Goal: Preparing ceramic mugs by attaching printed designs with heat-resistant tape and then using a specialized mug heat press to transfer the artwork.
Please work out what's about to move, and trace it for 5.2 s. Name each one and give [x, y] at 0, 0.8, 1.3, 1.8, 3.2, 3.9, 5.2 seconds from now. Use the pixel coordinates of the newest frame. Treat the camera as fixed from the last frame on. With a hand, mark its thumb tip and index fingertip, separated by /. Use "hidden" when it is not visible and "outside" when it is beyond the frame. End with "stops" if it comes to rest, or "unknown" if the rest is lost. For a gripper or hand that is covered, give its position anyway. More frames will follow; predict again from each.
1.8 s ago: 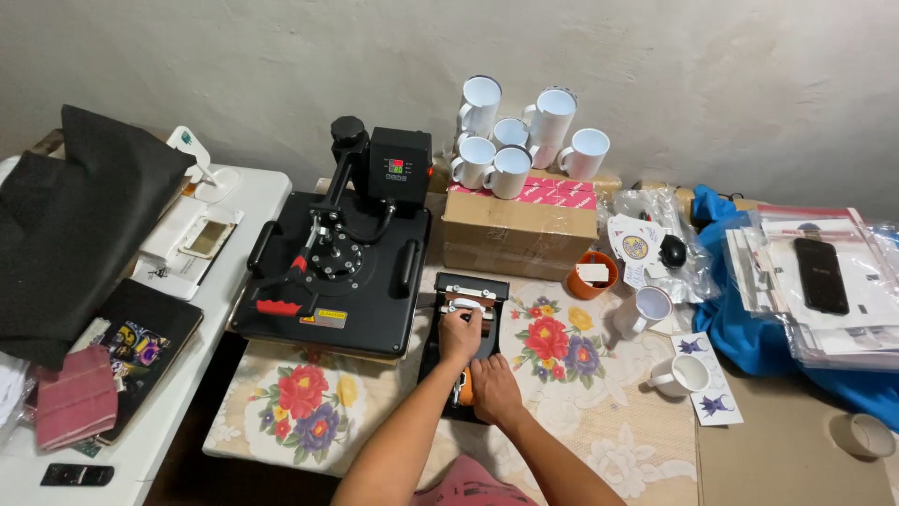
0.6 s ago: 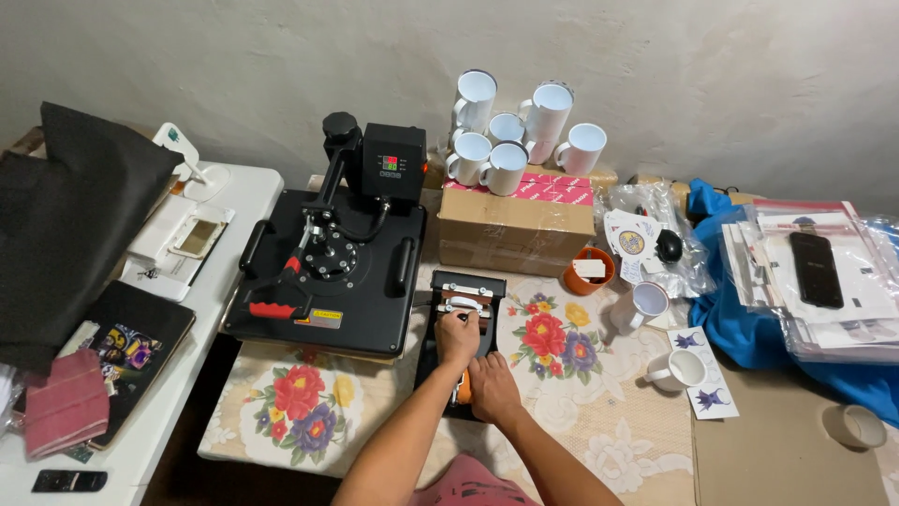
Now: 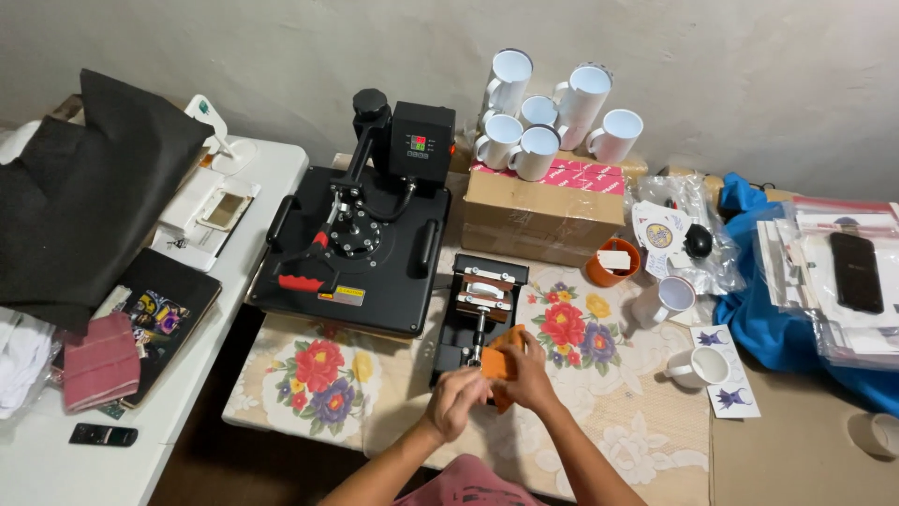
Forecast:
orange cloth: [500, 364] [488, 296] [496, 293] [563, 347] [645, 438] [483, 456] outside
white ceramic mug: [485, 291] [476, 295] [471, 298] [547, 350] [620, 423] [457, 442] outside
brown protective wrap sheet: [485, 299] [470, 300] [463, 300] [540, 349] [555, 329] stops
mug press lever with black grip: [478, 342] [464, 422] [461, 428] [460, 429] [456, 420] stops
left hand: [478, 381]/[482, 402] [464, 474]/[463, 472] [466, 473]/[460, 478] [462, 482]/[462, 481] [559, 393]/[539, 376] [448, 501]/[445, 501] outside
right hand: [489, 380]/[497, 348] [488, 302]/[496, 288] [499, 309]/[499, 291] [569, 364]/[583, 361] [642, 446]/[643, 439] [479, 462]/[474, 438] outside

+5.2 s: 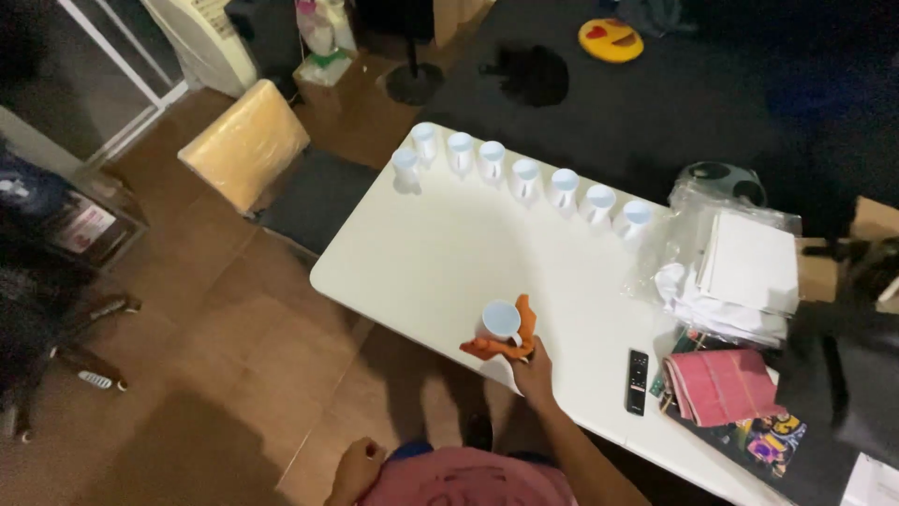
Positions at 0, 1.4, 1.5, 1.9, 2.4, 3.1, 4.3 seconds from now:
orange cloth: [511, 342] [445, 159] [450, 172] [480, 257] outside outside outside
white ceramic mug: [500, 322] [441, 167] [447, 166] [447, 166] [447, 166] hidden hidden
left hand: [388, 446]/[383, 452] [334, 308]/[335, 316] [336, 298]/[335, 312] [376, 325]/[372, 330] [494, 463]/[491, 455] outside outside
right hand: [503, 347]/[515, 343] [433, 171]/[465, 186] [447, 194]/[457, 196] [474, 287]/[483, 281] outside outside outside

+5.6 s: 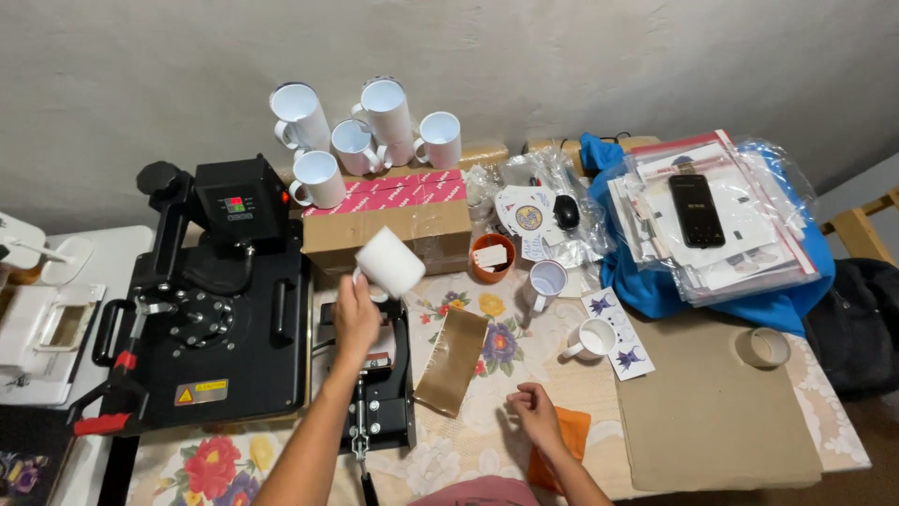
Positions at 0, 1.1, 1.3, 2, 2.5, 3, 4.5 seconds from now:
white ceramic mug: [389, 263] [459, 374] [463, 366] [476, 397] [484, 405] [482, 403] [492, 426]
brown protective wrap sheet: [452, 361] [482, 334] [468, 344] [494, 394] [502, 405] [499, 402] [503, 423]
left hand: [359, 278]/[366, 294] [434, 377]/[426, 399] [445, 359]/[435, 385] [470, 383]/[454, 402] [480, 394]/[453, 417] [482, 400]/[454, 415] [479, 424]/[477, 381]
right hand: [514, 399]/[517, 390] [490, 354]/[488, 340] [504, 382]/[503, 355] [507, 398]/[475, 375] [515, 407]/[478, 381] [506, 408]/[477, 378] [498, 416]/[476, 389]

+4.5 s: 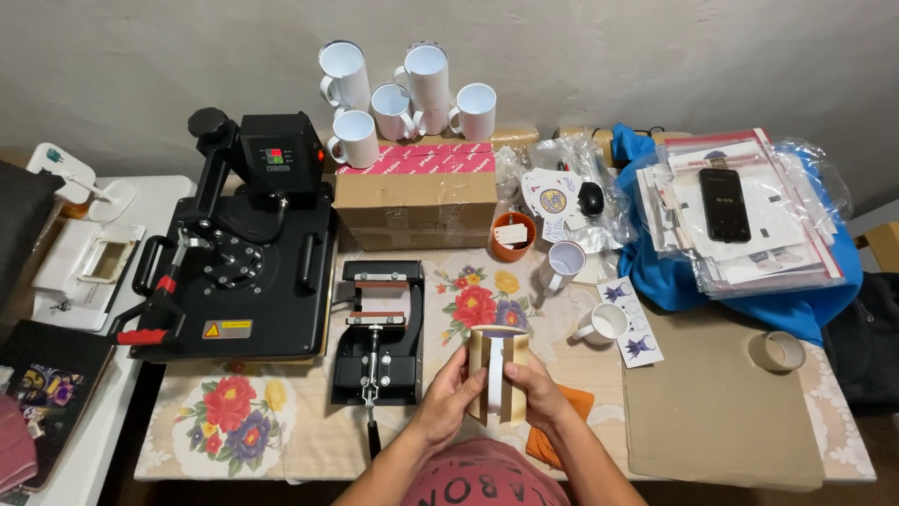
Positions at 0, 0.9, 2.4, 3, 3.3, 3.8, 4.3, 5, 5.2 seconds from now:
white ceramic mug: [497, 374] [486, 370] [443, 400] [433, 376] [428, 393] [434, 428] [473, 389] [512, 354] [489, 335]
brown protective wrap sheet: [508, 375] [479, 375] [435, 403] [426, 379] [421, 395] [427, 429] [466, 392] [505, 360] [482, 342]
left hand: [486, 369]/[487, 336] [492, 384]/[458, 344] [329, 200]/[290, 170] [327, 201]/[295, 170] [331, 238]/[311, 220] [359, 435]/[350, 407] [388, 440]/[376, 443] [386, 421]/[392, 436] [386, 422]/[391, 438]
right hand: [504, 366]/[485, 344] [479, 416]/[513, 346] [425, 405]/[457, 392] [417, 382]/[442, 368] [411, 398]/[437, 385] [416, 431]/[459, 417] [460, 398]/[494, 375] [505, 369]/[532, 338] [481, 356]/[500, 320]

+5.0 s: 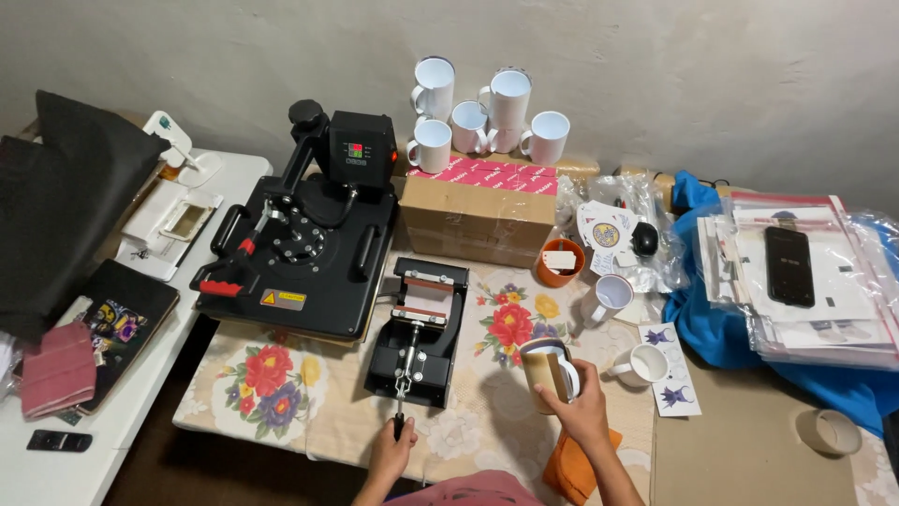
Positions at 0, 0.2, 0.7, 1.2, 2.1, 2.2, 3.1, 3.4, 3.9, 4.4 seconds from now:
white ceramic mug: [548, 374] [527, 350] [482, 315] [472, 313] [459, 309] [460, 309] [439, 303] [434, 302] [418, 297] [415, 291]
brown protective wrap sheet: [539, 378] [519, 356] [476, 321] [468, 319] [456, 316] [457, 316] [436, 298] [430, 296] [415, 302] [413, 297]
mug press lever with black grip: [398, 427] [399, 429] [399, 433] [399, 434] [399, 432] [400, 433] [399, 434] [399, 434] [399, 434] [386, 405]
left hand: [411, 417]/[414, 433] [411, 417]/[412, 435] [409, 424]/[411, 433] [411, 426]/[409, 438] [411, 427]/[409, 438] [410, 427]/[410, 437] [410, 429]/[408, 440] [410, 428]/[407, 439] [409, 427]/[400, 430] [398, 413]/[391, 398]
right hand: [539, 386]/[570, 362] [517, 370]/[540, 338] [483, 338]/[490, 307] [476, 336]/[482, 302] [468, 335]/[469, 301] [468, 335]/[469, 301] [445, 328]/[448, 294] [445, 316]/[444, 306] [421, 311]/[430, 303] [429, 294]/[429, 273]

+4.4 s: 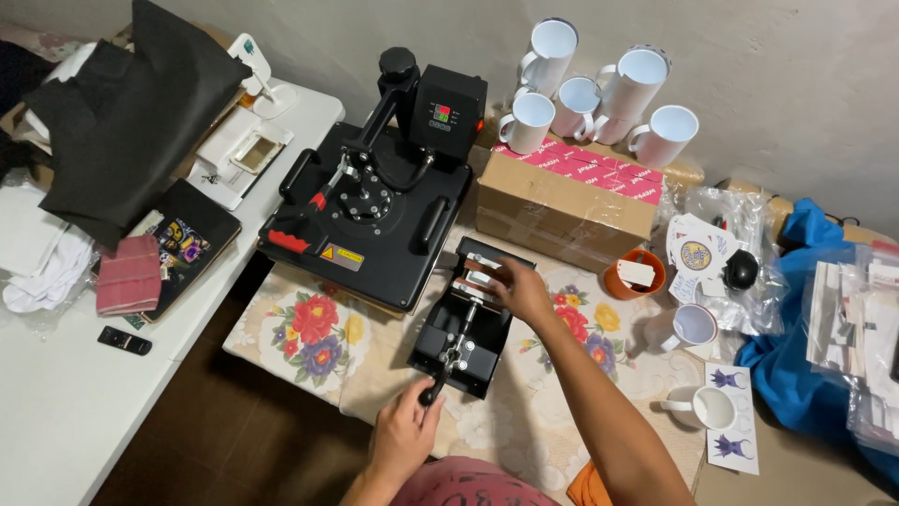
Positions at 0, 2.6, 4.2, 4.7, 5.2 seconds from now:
orange cloth: [587, 488] [483, 370] [493, 363] stops
brown protective wrap sheet: [478, 287] [459, 270] stops
mug press lever with black grip: [431, 392] [474, 310] stops
right hand: [491, 283]/[495, 259] [528, 383]/[508, 372] [477, 368]/[480, 345] stops

